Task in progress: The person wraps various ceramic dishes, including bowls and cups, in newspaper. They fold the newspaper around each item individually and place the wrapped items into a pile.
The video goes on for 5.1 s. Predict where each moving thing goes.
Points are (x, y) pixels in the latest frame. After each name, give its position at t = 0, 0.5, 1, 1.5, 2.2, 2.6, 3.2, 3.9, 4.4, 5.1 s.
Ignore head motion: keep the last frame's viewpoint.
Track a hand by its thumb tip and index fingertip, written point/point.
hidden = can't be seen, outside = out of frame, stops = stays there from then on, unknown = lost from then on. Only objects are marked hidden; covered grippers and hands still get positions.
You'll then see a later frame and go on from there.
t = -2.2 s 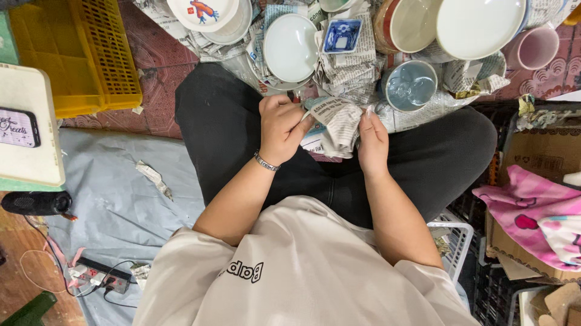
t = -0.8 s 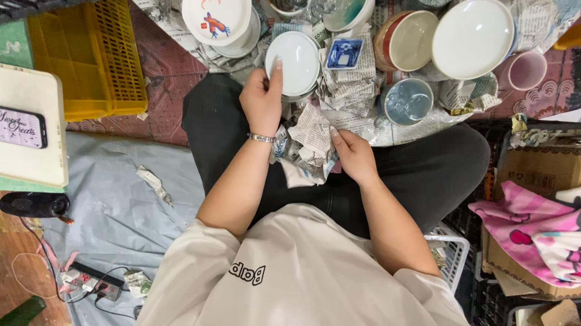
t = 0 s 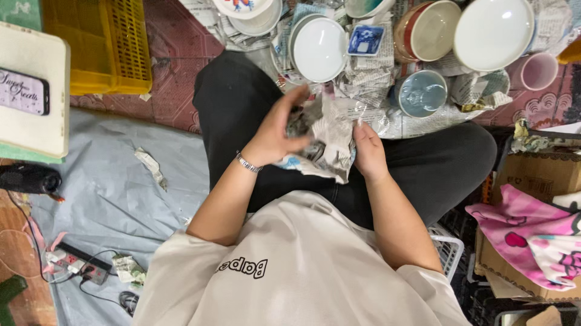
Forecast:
newspaper sheet with blue stripe: (322, 136) (246, 133) (251, 138) (246, 118) (242, 121) (252, 126) (258, 131) (246, 128) (253, 129) (255, 126)
left hand: (306, 135)/(304, 90) (227, 139)/(211, 121) (255, 159)/(254, 145) (258, 153)/(269, 128) (249, 155)/(243, 127) (262, 169)/(264, 136) (250, 211)/(248, 163) (222, 149)/(221, 150) (217, 135)/(194, 115) (267, 140)/(248, 108)
right hand: (357, 129)/(346, 123) (265, 150)/(273, 115) (282, 135)/(287, 128) (263, 171)/(258, 134) (285, 152)/(287, 128) (294, 157)/(295, 130) (304, 159)/(293, 150) (307, 159)/(295, 136) (294, 131)/(289, 133) (297, 127)/(304, 117)

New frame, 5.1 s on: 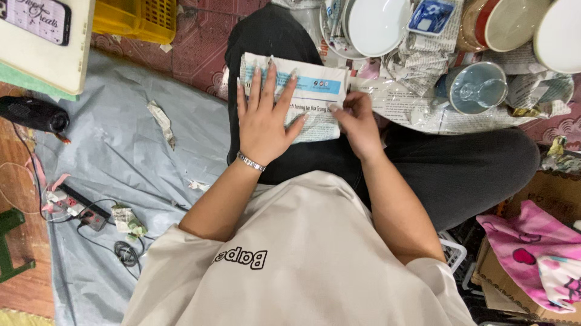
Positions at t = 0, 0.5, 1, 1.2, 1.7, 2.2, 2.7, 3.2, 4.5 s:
newspaper sheet with blue stripe: (292, 99) (292, 98) (294, 97) (292, 98) (288, 101) (288, 106) (293, 109) (296, 110) (282, 134)
left hand: (306, 116)/(294, 77) (311, 119)/(288, 73) (314, 130)/(287, 71) (314, 132)/(288, 73) (307, 127)/(288, 82) (304, 140)/(301, 100) (305, 153)/(303, 106) (299, 163)/(304, 140) (264, 156)/(228, 131)
right hand: (334, 108)/(343, 99) (338, 111)/(332, 106) (335, 102)/(325, 101) (328, 102)/(335, 96) (329, 123)/(339, 103) (330, 102)/(323, 101) (341, 104)/(333, 109) (362, 104)/(355, 90) (308, 124)/(313, 95)

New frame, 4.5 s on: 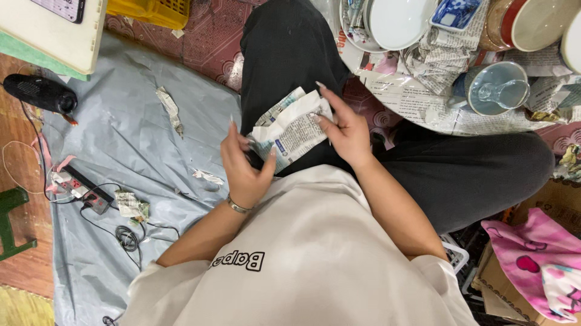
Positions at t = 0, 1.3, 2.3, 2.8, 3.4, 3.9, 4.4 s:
newspaper sheet with blue stripe: (290, 129) (308, 105) (295, 122) (289, 125) (334, 102) (507, 70) (489, 58)
left hand: (272, 150)/(236, 122) (308, 133)/(298, 104) (301, 152)/(272, 101) (301, 140)/(305, 110) (320, 143)/(313, 97) (448, 70)/(472, 51) (443, 81)/(465, 49)
right hand: (318, 120)/(325, 90) (328, 117)/(332, 101) (313, 140)/(296, 126) (315, 155)/(304, 142) (361, 119)/(365, 118) (498, 102)/(532, 102) (479, 96)/(498, 87)

